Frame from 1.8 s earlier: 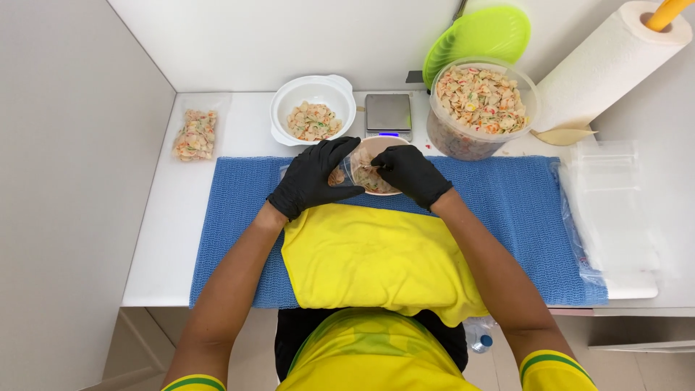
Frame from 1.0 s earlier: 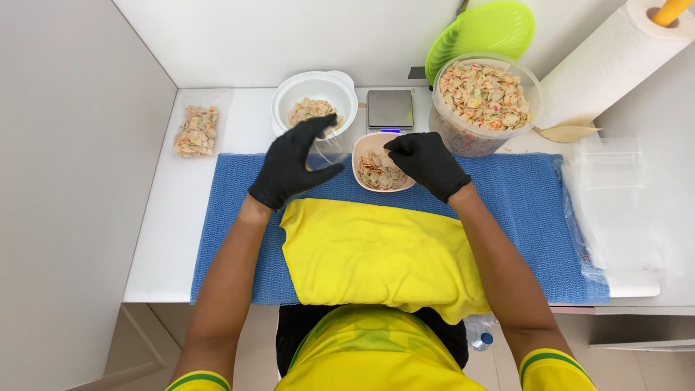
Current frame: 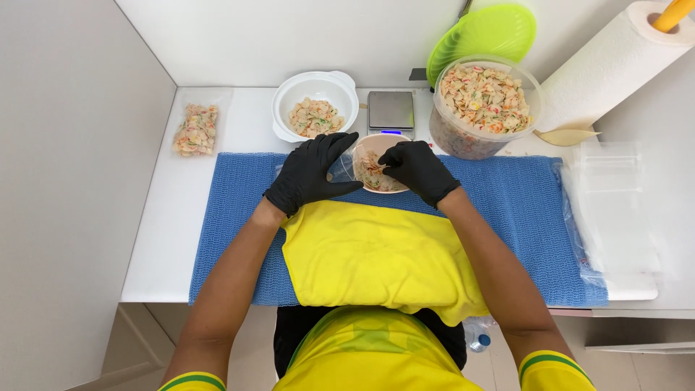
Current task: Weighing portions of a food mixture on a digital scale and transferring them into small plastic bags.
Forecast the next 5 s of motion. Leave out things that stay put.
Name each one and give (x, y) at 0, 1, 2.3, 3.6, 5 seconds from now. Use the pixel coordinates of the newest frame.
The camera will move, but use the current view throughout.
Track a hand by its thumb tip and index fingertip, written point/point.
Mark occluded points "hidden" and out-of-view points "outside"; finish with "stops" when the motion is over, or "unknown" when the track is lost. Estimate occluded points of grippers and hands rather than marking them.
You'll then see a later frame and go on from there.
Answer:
right hand: (384, 172)/(383, 164) (386, 156)/(385, 148) (388, 165)/(385, 160) (388, 172)/(382, 164) (383, 151)/(380, 142)

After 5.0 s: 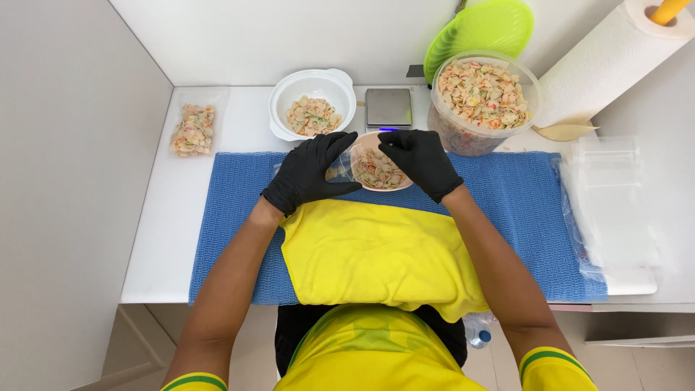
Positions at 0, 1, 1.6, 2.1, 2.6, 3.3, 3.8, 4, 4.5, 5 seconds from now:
right hand: (382, 148)/(379, 140) (379, 169)/(377, 159) (379, 153)/(376, 137) (381, 164)/(379, 148) (377, 172)/(374, 160) (383, 168)/(382, 158) (381, 176)/(379, 166) (369, 174)/(368, 163) (384, 163)/(377, 153) (379, 147)/(379, 140)

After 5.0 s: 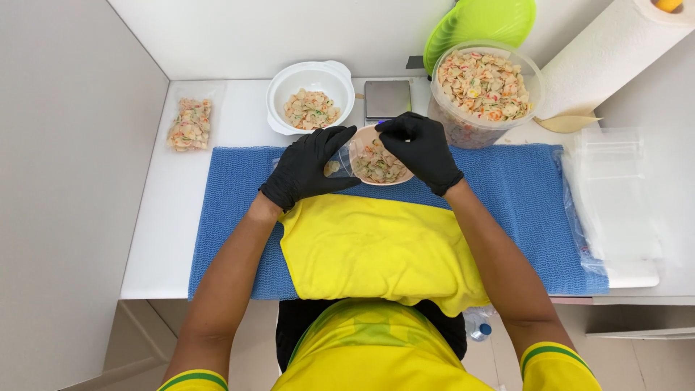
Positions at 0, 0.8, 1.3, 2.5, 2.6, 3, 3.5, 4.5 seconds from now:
right hand: (377, 142)/(377, 135) (376, 143)/(378, 141) (382, 161)/(379, 156) (372, 140)/(369, 133) (375, 134)/(371, 127) (380, 165)/(379, 161) (377, 167)/(375, 157) (383, 142)/(381, 140)

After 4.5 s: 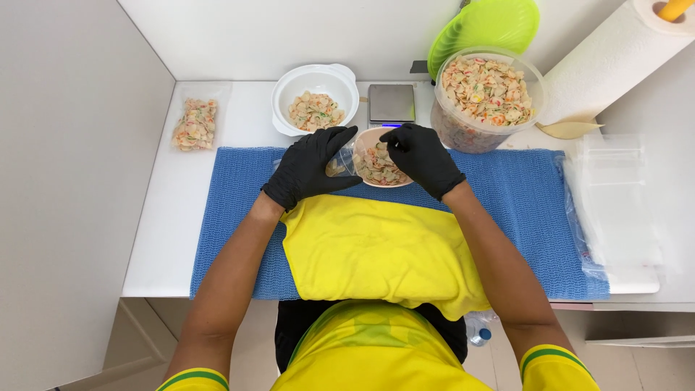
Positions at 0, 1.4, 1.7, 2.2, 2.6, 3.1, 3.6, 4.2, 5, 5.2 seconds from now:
small clear plastic bag, partly filled with food mix: (337, 163) (304, 145) (335, 162) stops
left hand: (360, 180)/(357, 127) (335, 150)/(310, 91) (354, 178)/(351, 127) (357, 183)/(356, 128) stops
right hand: (387, 143)/(385, 141) (385, 164)/(382, 159) (392, 164)/(390, 158) (384, 152)/(391, 152) (383, 157)/(385, 146) (383, 157)/(386, 156) (381, 144)/(386, 139) (386, 174)/(382, 170) (378, 147)/(368, 133) (391, 143)/(384, 138)

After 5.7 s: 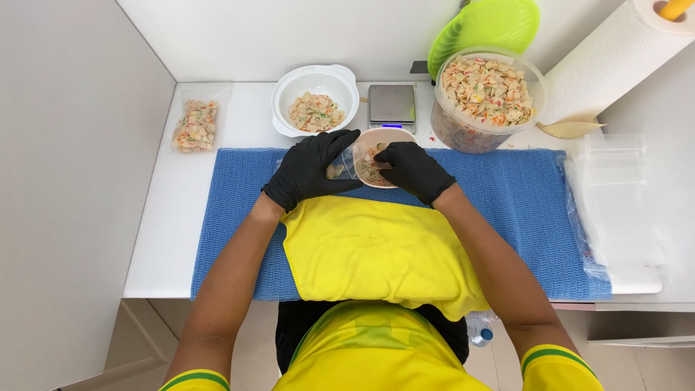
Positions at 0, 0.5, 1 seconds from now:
right hand: (383, 169)/(379, 161) (382, 151)/(379, 148) (382, 146)/(380, 142)

